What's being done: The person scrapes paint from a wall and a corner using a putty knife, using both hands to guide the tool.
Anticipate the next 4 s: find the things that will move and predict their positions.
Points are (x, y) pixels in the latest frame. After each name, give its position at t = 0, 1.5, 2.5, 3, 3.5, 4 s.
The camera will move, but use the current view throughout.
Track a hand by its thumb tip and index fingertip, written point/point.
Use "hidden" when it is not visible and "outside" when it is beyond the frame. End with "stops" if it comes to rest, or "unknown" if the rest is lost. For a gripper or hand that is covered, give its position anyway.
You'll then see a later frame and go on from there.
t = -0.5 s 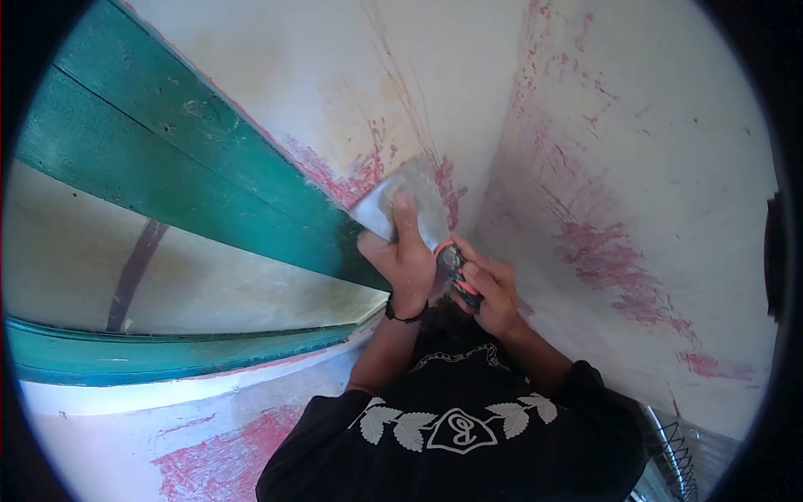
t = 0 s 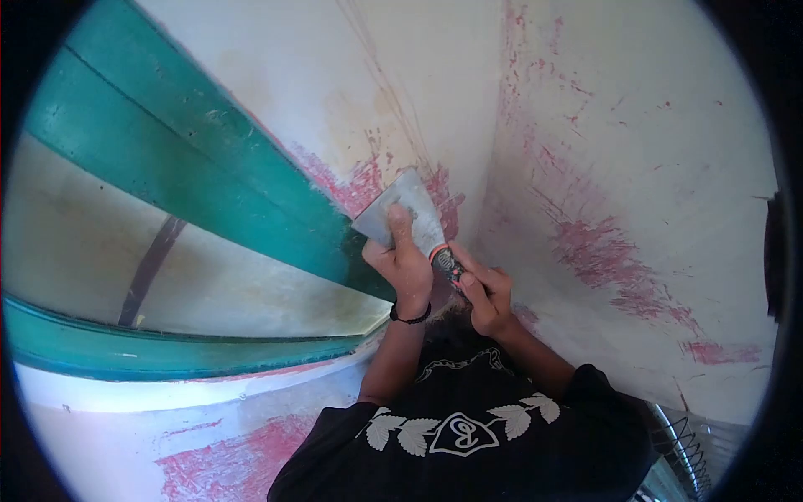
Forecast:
wide metal putty knife with black and orange handle: (425, 231) (418, 213) (422, 226) (425, 226) (428, 215) (425, 200)
left hand: (395, 209)/(401, 205) (378, 186)/(406, 177) (389, 198)/(408, 193) (393, 193)/(410, 198) (392, 183)/(403, 182) (388, 174)/(396, 168)
right hand: (467, 277)/(453, 245) (467, 258)/(450, 224) (468, 270)/(452, 238) (467, 267)/(452, 237) (472, 260)/(455, 227) (474, 249)/(455, 217)

